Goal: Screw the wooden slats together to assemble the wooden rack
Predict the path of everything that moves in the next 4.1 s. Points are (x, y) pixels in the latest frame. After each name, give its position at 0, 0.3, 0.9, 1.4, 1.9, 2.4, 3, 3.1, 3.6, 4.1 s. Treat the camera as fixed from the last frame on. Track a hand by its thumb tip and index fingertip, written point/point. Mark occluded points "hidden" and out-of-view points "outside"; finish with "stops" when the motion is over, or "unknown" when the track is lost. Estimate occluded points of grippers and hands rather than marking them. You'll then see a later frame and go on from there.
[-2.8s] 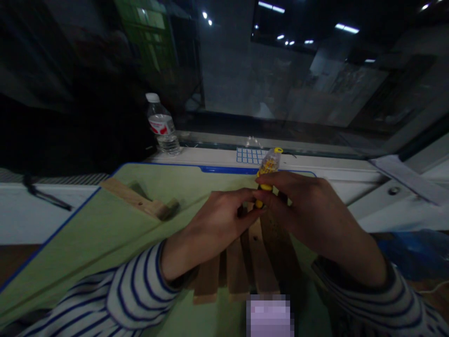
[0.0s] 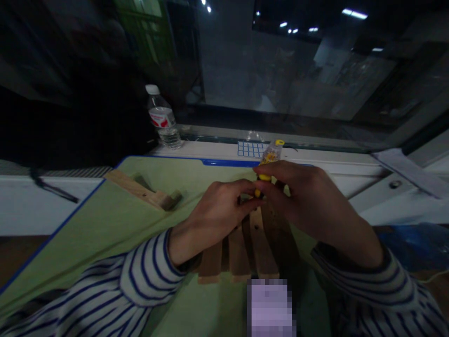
left hand: (259, 200)/(261, 192) (258, 201)/(264, 197) (259, 200)/(261, 197) (257, 201)/(263, 200) (259, 201)/(262, 202) (260, 202)/(264, 197) (258, 203)/(266, 202) (256, 202)/(265, 203) (258, 202)/(260, 205) (259, 203)/(263, 197)
right hand: (262, 186)/(253, 172) (265, 185)/(252, 177) (262, 188)/(252, 172) (261, 187)/(255, 179) (265, 187)/(252, 173) (260, 185)/(262, 178) (265, 188)/(251, 182) (262, 189)/(253, 184) (268, 188)/(250, 172) (262, 188)/(255, 181)

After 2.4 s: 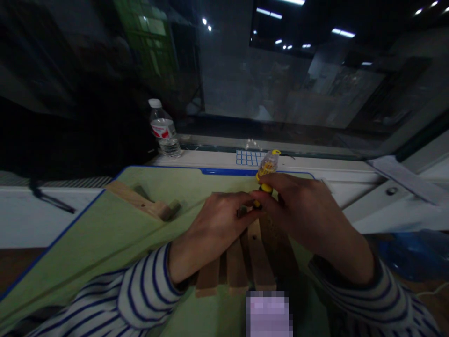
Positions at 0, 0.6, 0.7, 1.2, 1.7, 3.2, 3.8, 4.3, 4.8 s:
yellow and black screwdriver: (262, 196) (261, 199) (260, 199) (259, 198) (260, 199) (259, 198) (260, 197) (302, 192) (307, 243)
left hand: (258, 210)/(262, 206) (256, 211)/(264, 211) (254, 211)/(264, 212) (256, 211)/(258, 214) (257, 212)/(261, 205) (254, 210)/(262, 207) (254, 210)/(262, 207) (243, 219)/(246, 207) (238, 285)/(245, 264)
right hand: (258, 194)/(260, 187) (262, 197)/(249, 191) (259, 198)/(251, 193) (265, 198)/(248, 182) (259, 197)/(253, 190) (257, 196)/(255, 190) (260, 195)/(258, 188) (317, 199)/(314, 186) (319, 266)/(315, 254)

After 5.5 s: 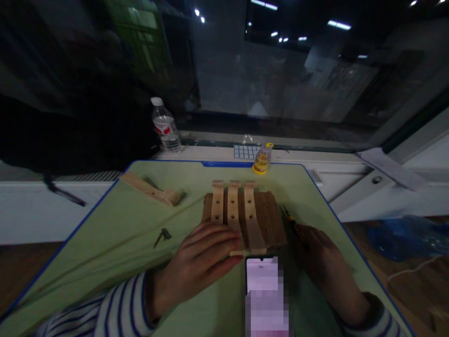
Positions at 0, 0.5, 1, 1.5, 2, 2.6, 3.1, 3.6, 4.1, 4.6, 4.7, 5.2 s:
small dark screw: hidden hidden hidden hidden hidden (181, 226) hidden hidden hidden hidden (283, 209) hidden
left hand: (236, 259)/(243, 247) (236, 260)/(242, 251) (238, 265)/(242, 252) (180, 235)/(186, 230) (168, 234)/(176, 227) (171, 239)/(180, 228) (167, 238)/(176, 227) (189, 246)/(194, 232) (218, 259)/(220, 231) (226, 241)/(231, 226) (228, 220)/(232, 207) (250, 190)/(255, 175)
right hand: (296, 241)/(293, 229) (263, 261)/(254, 243) (265, 259)/(253, 248) (278, 300)/(258, 296) (200, 258)/(189, 255) (189, 237)/(192, 235) (199, 252)/(193, 255) (278, 284)/(276, 280) (293, 262)/(290, 257) (292, 220)/(293, 212) (287, 210)/(286, 205) (271, 213)/(264, 207)

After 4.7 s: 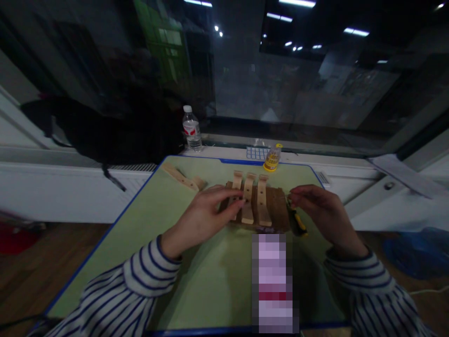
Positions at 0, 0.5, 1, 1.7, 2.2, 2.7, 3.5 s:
small dark screw: (288, 198) hidden hidden hidden hidden hidden (262, 202)
left hand: (243, 201)/(245, 193) (261, 181)/(265, 170) (261, 188)/(262, 186) (264, 188)/(264, 189) (265, 189)/(265, 189) (265, 188)/(265, 189) (253, 242)/(265, 222)
right hand: (291, 198)/(291, 195) (278, 202)/(272, 196) (279, 218)/(271, 208) (276, 223)/(263, 212) (276, 227)/(263, 218) (278, 230)/(264, 215) (297, 231)/(304, 232)

